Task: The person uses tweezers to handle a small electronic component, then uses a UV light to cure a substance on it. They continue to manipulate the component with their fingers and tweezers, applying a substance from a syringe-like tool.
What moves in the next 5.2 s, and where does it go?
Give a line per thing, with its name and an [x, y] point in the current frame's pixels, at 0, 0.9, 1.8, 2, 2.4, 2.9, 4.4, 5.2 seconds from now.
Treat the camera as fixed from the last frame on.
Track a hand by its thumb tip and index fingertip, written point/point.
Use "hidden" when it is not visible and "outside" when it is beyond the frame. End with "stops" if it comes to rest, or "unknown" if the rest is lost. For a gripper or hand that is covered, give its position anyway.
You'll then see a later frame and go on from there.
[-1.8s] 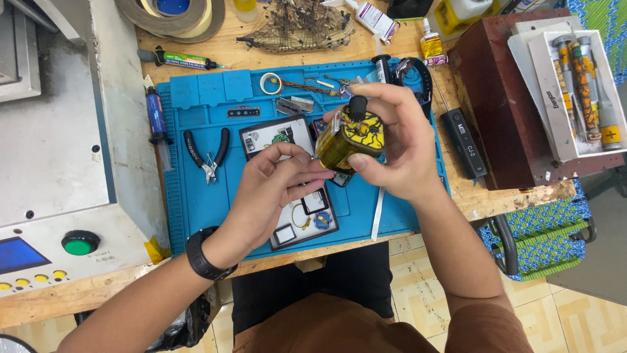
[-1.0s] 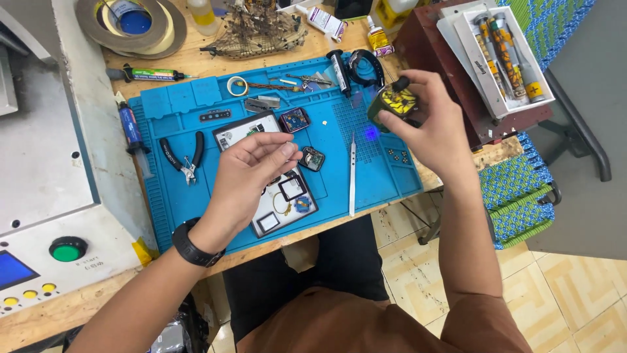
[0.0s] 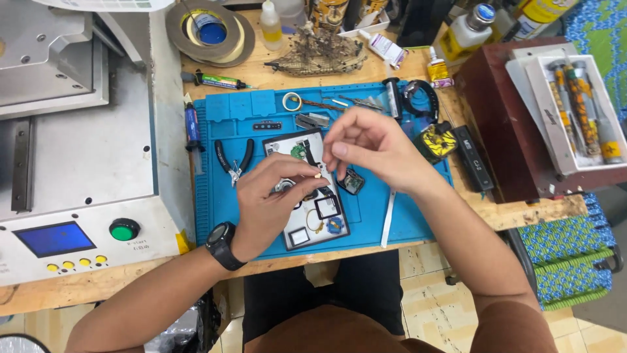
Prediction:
left hand: [322, 177]/[316, 169] [323, 172]/[322, 161] [326, 179]/[323, 166] [327, 179]/[323, 170] [327, 187]/[322, 173] stops
right hand: [335, 148]/[325, 137] [331, 170]/[326, 151] [369, 148]/[376, 141] [370, 145]/[375, 144] [344, 163]/[338, 137] [339, 188]/[334, 172] stops

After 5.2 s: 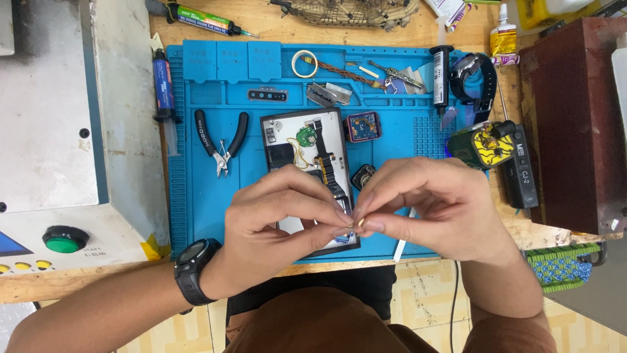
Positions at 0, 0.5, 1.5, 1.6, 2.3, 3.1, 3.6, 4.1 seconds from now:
tiny gold electronic component: [350, 226] [328, 197] [334, 205] [334, 205] [338, 205] [243, 206] hidden hidden
tiny pale gold disc piece: [361, 223] [490, 186] hidden hidden hidden [461, 225] stops
left hand: [347, 233]/[345, 219] [329, 203]/[324, 193] [332, 207]/[332, 201] [333, 209]/[332, 202] [333, 210]/[336, 201] [236, 212]/[251, 204] unknown
right hand: [368, 229]/[365, 208] [540, 206]/[536, 203] [479, 237]/[474, 238] [479, 237]/[475, 236] [483, 237]/[515, 213] [515, 272]/[522, 272] [454, 270]/[459, 267] [477, 262]/[484, 260]

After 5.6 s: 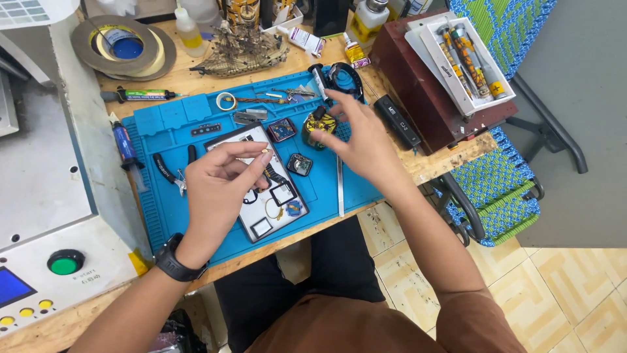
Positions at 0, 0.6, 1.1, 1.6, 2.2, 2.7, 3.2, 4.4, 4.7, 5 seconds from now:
yellow and black UV lamp: [319, 127] [310, 115] [300, 102] stops
left hand: [266, 156]/[264, 143] [265, 160]/[260, 148] [259, 154]/[255, 138] [266, 156]/[258, 137] [268, 161]/[259, 143] [266, 162]/[259, 143] [265, 165]/[260, 146] [266, 167]/[261, 149] [266, 164]/[254, 145] [259, 163]/[250, 147]
right hand: [319, 130]/[329, 89] [272, 128]/[259, 113] [271, 147]/[266, 132] [274, 150]/[270, 134] [275, 149]/[270, 136] [277, 152]/[271, 136] [279, 153]/[272, 137] [279, 157]/[273, 140] [287, 156]/[280, 142] [279, 173]/[278, 166]

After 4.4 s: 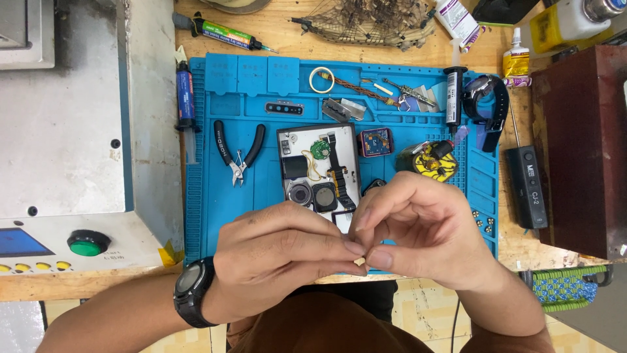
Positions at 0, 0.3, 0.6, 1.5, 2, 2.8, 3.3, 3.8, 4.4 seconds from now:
tiny gold electronic component: [360, 261] [352, 252] [346, 255] [347, 257] [347, 259] [349, 258] [349, 258] [350, 258] [349, 245]
left hand: [348, 269]/[353, 247] [350, 264]/[346, 240] [342, 264]/[340, 245] [342, 263]/[342, 245] [343, 262]/[341, 246] [343, 265]/[342, 244] [344, 264]/[343, 244] [345, 265]/[344, 243] [332, 241]/[348, 232]
right hand: [371, 258]/[372, 226] [383, 259]/[382, 239] [359, 269]/[364, 270] [361, 271]/[365, 270] [362, 275]/[366, 272] [376, 263]/[380, 257] [373, 267]/[374, 262] [381, 263]/[382, 252] [374, 245]/[384, 219]

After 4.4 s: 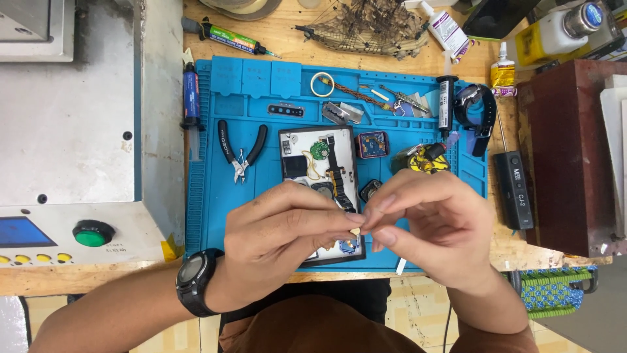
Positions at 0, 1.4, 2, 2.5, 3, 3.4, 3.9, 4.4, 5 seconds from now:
tiny gold electronic component: [355, 231] [354, 230] [349, 204] [342, 236] [328, 233] stops
left hand: [338, 228]/[354, 218] [347, 234]/[350, 220] [342, 206]/[345, 198] [325, 238]/[339, 248] [322, 231]/[327, 236] [325, 234]/[328, 238] [322, 236]/[328, 238] [326, 239]/[328, 240] [325, 239]/[329, 240]
right hand: [378, 233]/[387, 206] [365, 236]/[378, 215] [396, 172]/[387, 165] [368, 198]/[349, 198] [342, 227]/[330, 221] stops

